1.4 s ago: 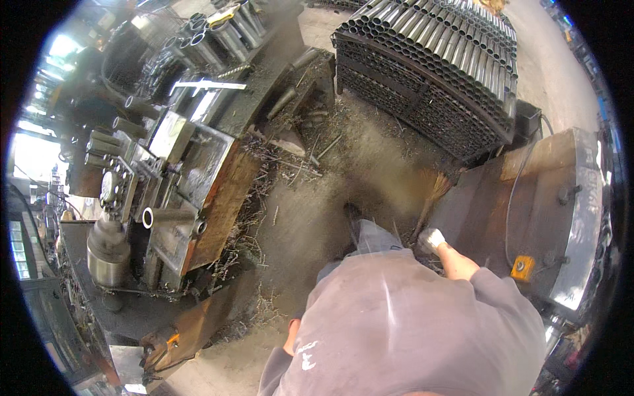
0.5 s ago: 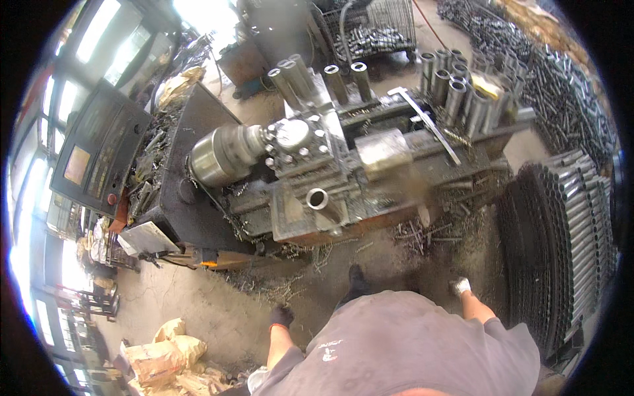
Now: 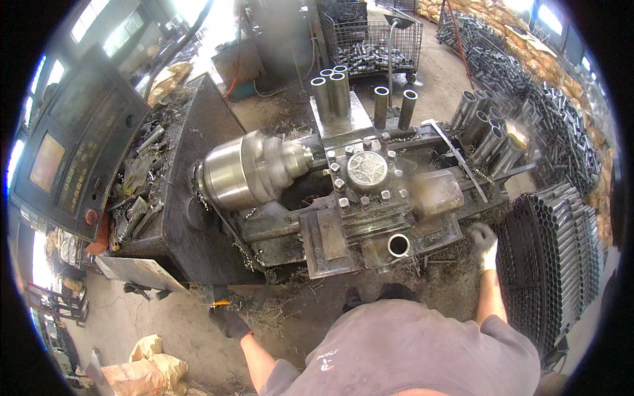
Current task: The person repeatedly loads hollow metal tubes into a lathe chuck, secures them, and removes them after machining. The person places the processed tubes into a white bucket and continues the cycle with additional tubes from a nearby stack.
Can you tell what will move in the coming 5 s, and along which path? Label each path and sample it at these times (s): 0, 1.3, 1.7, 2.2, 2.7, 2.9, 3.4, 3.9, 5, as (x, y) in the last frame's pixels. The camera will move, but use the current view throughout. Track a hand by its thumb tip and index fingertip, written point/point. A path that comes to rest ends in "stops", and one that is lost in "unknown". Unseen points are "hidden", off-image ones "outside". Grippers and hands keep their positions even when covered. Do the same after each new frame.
hollow steel tube: (394, 248) (394, 248) (394, 248) (394, 248) (383, 251) (400, 227) (331, 144) (287, 146) (304, 155)
hollow steel tube: (304, 156) (313, 157) (355, 152) (359, 145) (359, 145) (359, 145) (359, 145) (359, 145) (440, 216)
left hand: (216, 307)/(211, 306) (309, 325)/(310, 328) (289, 303)/(287, 303) (309, 149)/(306, 134) (318, 111)/(311, 101) (296, 201)/(292, 190) (246, 302)/(249, 300) (209, 319)/(220, 320) (219, 249)/(208, 240)
right hand: (474, 232)/(472, 227) (331, 157)/(326, 155) (387, 156)/(382, 152) (394, 132)/(391, 118) (382, 268)/(380, 243) (413, 218)/(413, 199) (360, 149)/(359, 139) (310, 162)/(299, 150) (432, 239)/(428, 211)

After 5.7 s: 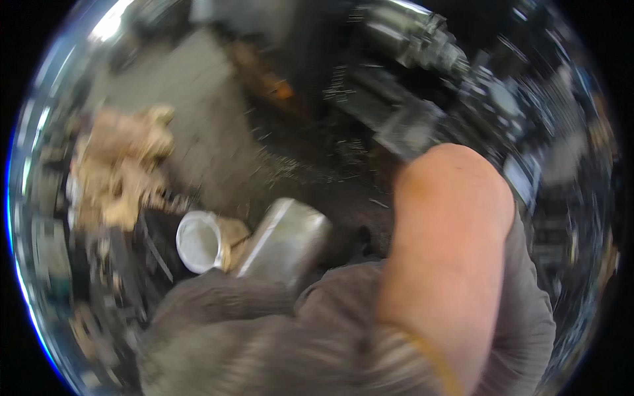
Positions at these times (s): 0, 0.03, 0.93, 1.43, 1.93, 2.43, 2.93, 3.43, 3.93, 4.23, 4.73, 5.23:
hollow steel tube: (280, 249) (264, 265) (175, 365) (171, 371) (171, 371) (171, 371) (171, 371) (171, 371) (171, 371) (171, 370) outside (177, 386)
hollow steel tube: hidden hidden outside outside outside outside outside (116, 355) (178, 274) hidden hidden hidden
left hand: (282, 283)/(278, 283) (281, 287)/(278, 287) (340, 391)/(348, 386) outside (320, 367)/(323, 363) (328, 336)/(334, 334) outside outside outside outside outside outside
right hand: outside/(227, 386) outside/(209, 395) (187, 365)/(176, 362) (154, 354)/(154, 358) (185, 381)/(186, 378) (175, 383)/(175, 384) (182, 388)/(180, 383) (128, 348)/(119, 344) (158, 274)/(155, 265) (170, 365)/(164, 366) (143, 388)/(142, 390) (165, 370)/(163, 369)

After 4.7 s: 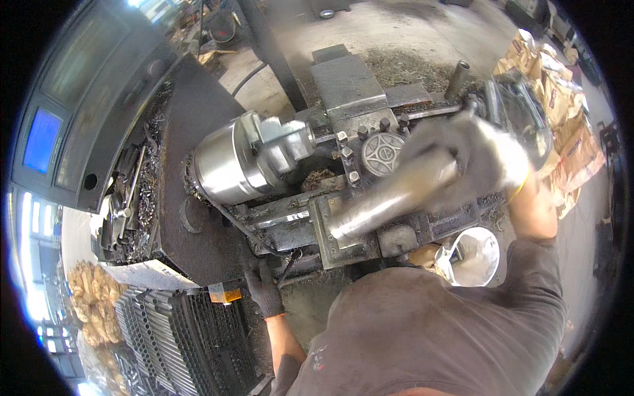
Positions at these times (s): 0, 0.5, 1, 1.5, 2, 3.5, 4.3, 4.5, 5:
hollow steel tube: (394, 196) (340, 128) (312, 131) (309, 135) (309, 135) hidden hidden hidden hidden
left hand: (262, 266)/(252, 258) (235, 299)/(236, 294) (225, 304)/(231, 296) (201, 270)/(185, 267) (160, 113)/(129, 99) (499, 385)/(503, 378) outside/(344, 394) outside (287, 394)/(293, 389)
right hand: (423, 189)/(414, 168) (377, 128)/(376, 122) (319, 141)/(302, 125) (433, 162)/(423, 137) (404, 237)/(395, 216) (320, 364)/(321, 361) (180, 334)/(183, 327) (170, 317)/(176, 313) (167, 311)/(170, 309)

